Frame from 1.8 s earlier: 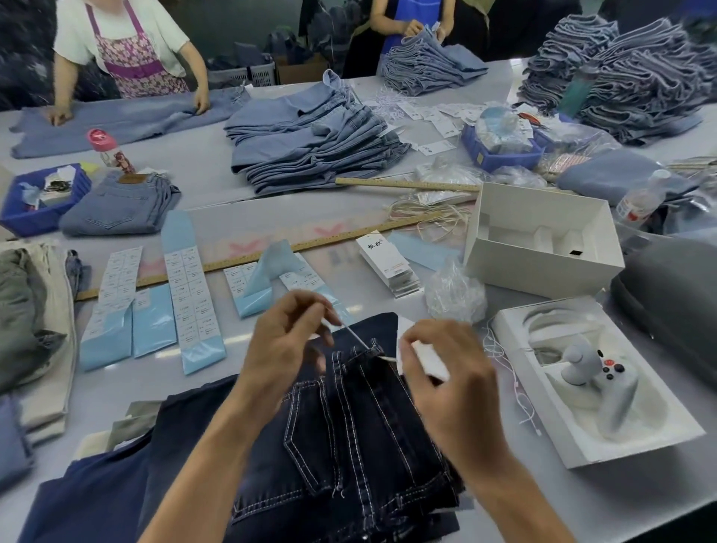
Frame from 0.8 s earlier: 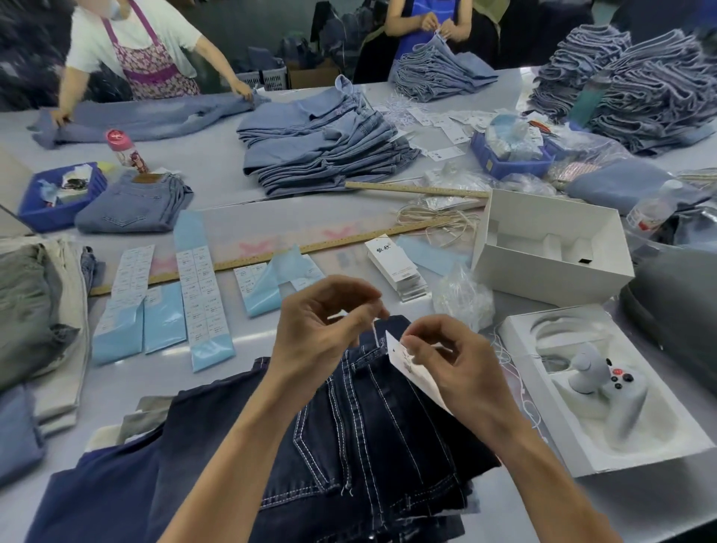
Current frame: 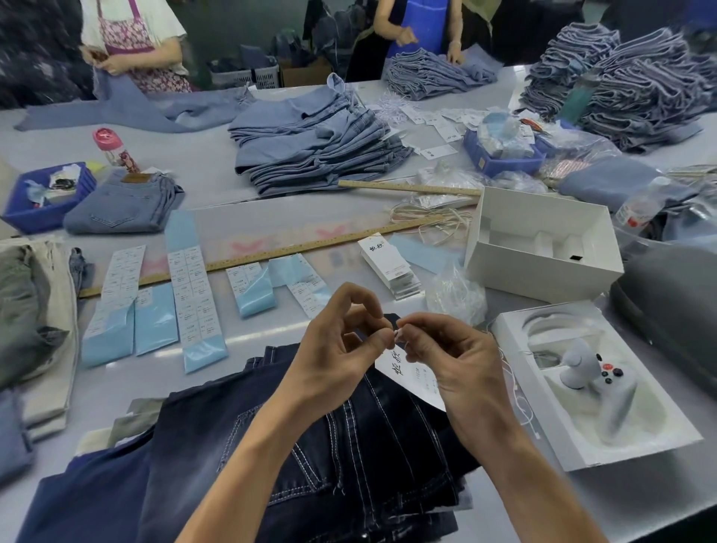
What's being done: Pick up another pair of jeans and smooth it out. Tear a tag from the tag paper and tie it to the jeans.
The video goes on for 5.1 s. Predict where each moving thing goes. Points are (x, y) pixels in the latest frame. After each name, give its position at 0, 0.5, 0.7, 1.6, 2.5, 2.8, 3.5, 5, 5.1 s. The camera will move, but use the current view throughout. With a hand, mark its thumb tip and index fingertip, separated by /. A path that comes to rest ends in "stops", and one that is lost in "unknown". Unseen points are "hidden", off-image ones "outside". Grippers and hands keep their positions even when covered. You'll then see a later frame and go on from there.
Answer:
white paper hang tag: (412, 376) (405, 374) (403, 374) hidden hidden hidden hidden (446, 353) (446, 353)
folded grey-green jeans: (25, 317) (25, 317) (25, 317) (25, 317) outside outside (274, 432) (280, 513) (275, 514)
left hand: (393, 333)/(381, 315) (396, 333)/(375, 326) (398, 337)/(383, 337) (52, 417)/(48, 411) outside outside (200, 446)/(180, 422) (325, 391)/(330, 380) (317, 396)/(319, 378)
right hand: (403, 331)/(401, 319) (396, 336)/(391, 327) (395, 337)/(390, 329) (123, 371)/(91, 364) (25, 447)/outside outside (430, 343)/(427, 312) (306, 435)/(332, 400) (315, 419)/(325, 402)

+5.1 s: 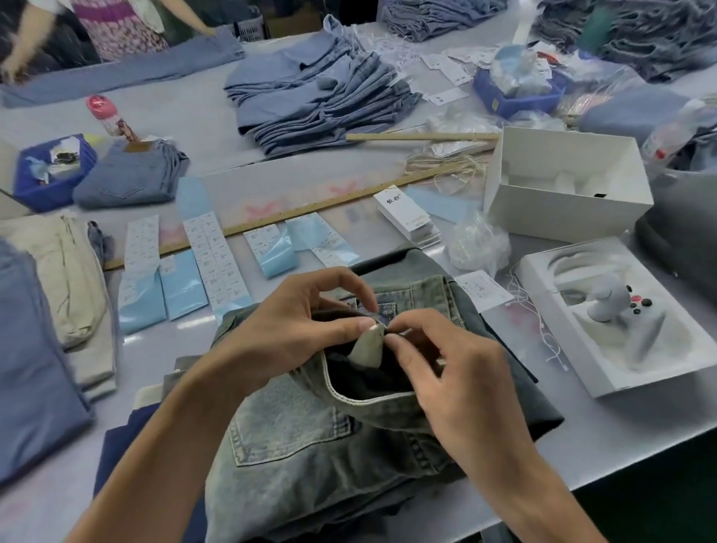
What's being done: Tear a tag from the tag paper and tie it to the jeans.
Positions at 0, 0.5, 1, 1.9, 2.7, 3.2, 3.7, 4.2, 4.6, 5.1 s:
folded grey-green jeans: (364, 420) (363, 421) (364, 422) (366, 419) (377, 393) (376, 365) (376, 344) stops
left hand: (377, 325)/(376, 309) (369, 323)/(367, 332) (367, 350)/(371, 348) (352, 406)/(366, 408) (290, 372)/(274, 328) unknown
right hand: (379, 345)/(387, 330) (370, 347)/(383, 322) (381, 356)/(379, 328) (390, 384)/(384, 373) (437, 341)/(447, 304) unknown

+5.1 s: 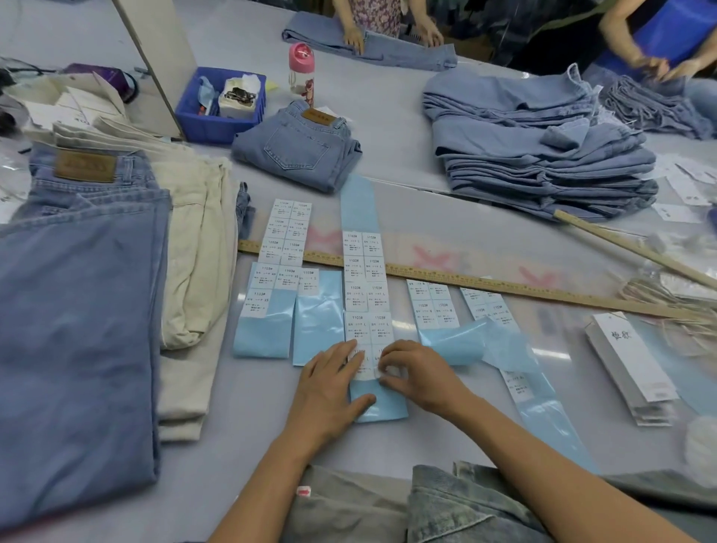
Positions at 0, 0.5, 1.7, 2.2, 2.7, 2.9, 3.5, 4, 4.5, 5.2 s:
small white size sticker: (383, 366) (446, 303) outside outside outside outside outside outside outside outside
white paper hang tag: hidden hidden hidden (665, 348) (668, 349) (687, 355) outside outside outside outside
left hand: (373, 392)/(361, 342) (375, 391)/(367, 345) outside (689, 392)/(678, 371) (668, 372)/(656, 376) (686, 358)/(679, 357) outside outside outside outside
right hand: (380, 374)/(379, 368) (443, 307)/(443, 308) outside outside outside outside outside outside outside outside

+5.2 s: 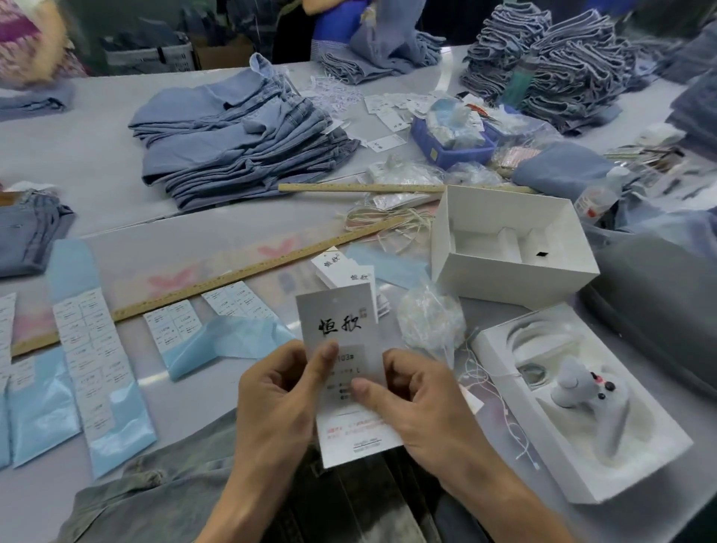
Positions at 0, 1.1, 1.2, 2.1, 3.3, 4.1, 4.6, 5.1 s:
folded grey-green jeans: (330, 498) (330, 498) (330, 498) (330, 498) (330, 498) outside outside outside
white paper hang tag: (347, 373) (348, 363) (341, 362) (369, 383) hidden hidden hidden (377, 448)
white tag string: hidden (467, 350) (466, 347) (342, 314) (354, 393) (334, 446) (323, 433) (280, 424)
left hand: (332, 348)/(339, 353) (320, 340)/(329, 323) (313, 342)/(323, 327) (346, 349)/(346, 305) (351, 396)/(349, 395) (317, 440)/(332, 440) (314, 422)/(317, 428) (244, 359)/(241, 352)
right hand: (347, 381)/(346, 371) (458, 369)/(458, 373) (468, 351)/(467, 354) (350, 318)/(355, 317) (367, 402)/(363, 393) (341, 445)/(359, 469) (339, 445)/(342, 441) (364, 449)/(357, 418)

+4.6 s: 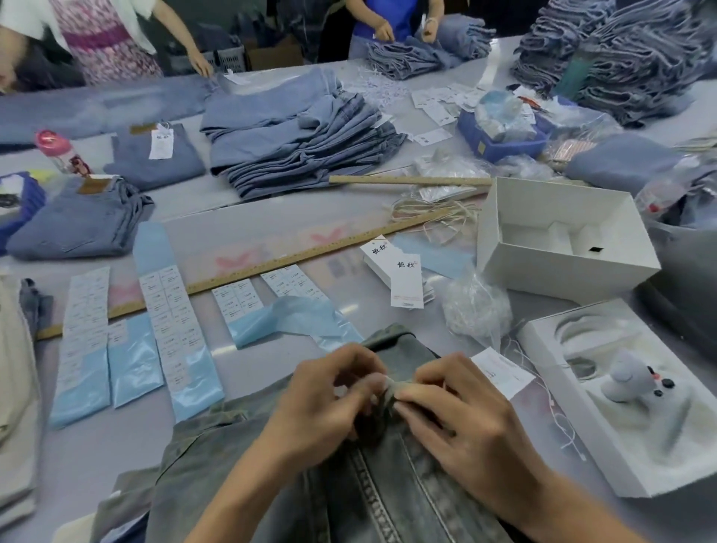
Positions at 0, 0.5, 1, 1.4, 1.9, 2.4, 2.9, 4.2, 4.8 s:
white paper hang tag: hidden (443, 393) (508, 401) (445, 398) (426, 403) (428, 405) (425, 409) hidden hidden
white tag string: (388, 385) (366, 360) (383, 378) (366, 375) (380, 377) (401, 368) (402, 369) hidden hidden
left hand: (378, 378)/(382, 381) (339, 304)/(334, 301) (357, 317)/(360, 312) (343, 320)/(342, 308) (370, 361)/(392, 342) (397, 371)/(387, 351) (397, 363)/(386, 346) outside outside
right hand: (404, 395)/(406, 392) (428, 398)/(421, 373) (449, 358)/(438, 351) (431, 397)/(427, 382) (401, 404)/(408, 401) (410, 371)/(410, 371) (410, 370)/(402, 366) (38, 481)/outside outside

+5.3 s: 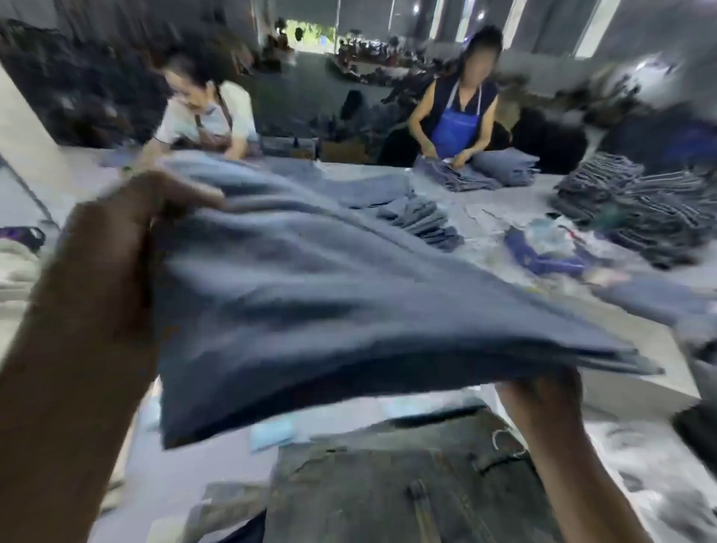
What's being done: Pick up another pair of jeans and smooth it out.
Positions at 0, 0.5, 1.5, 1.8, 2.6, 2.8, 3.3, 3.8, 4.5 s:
folded light blue jeans: (213, 387) (435, 531) outside outside (462, 537) (467, 542) (516, 534) (465, 542) outside

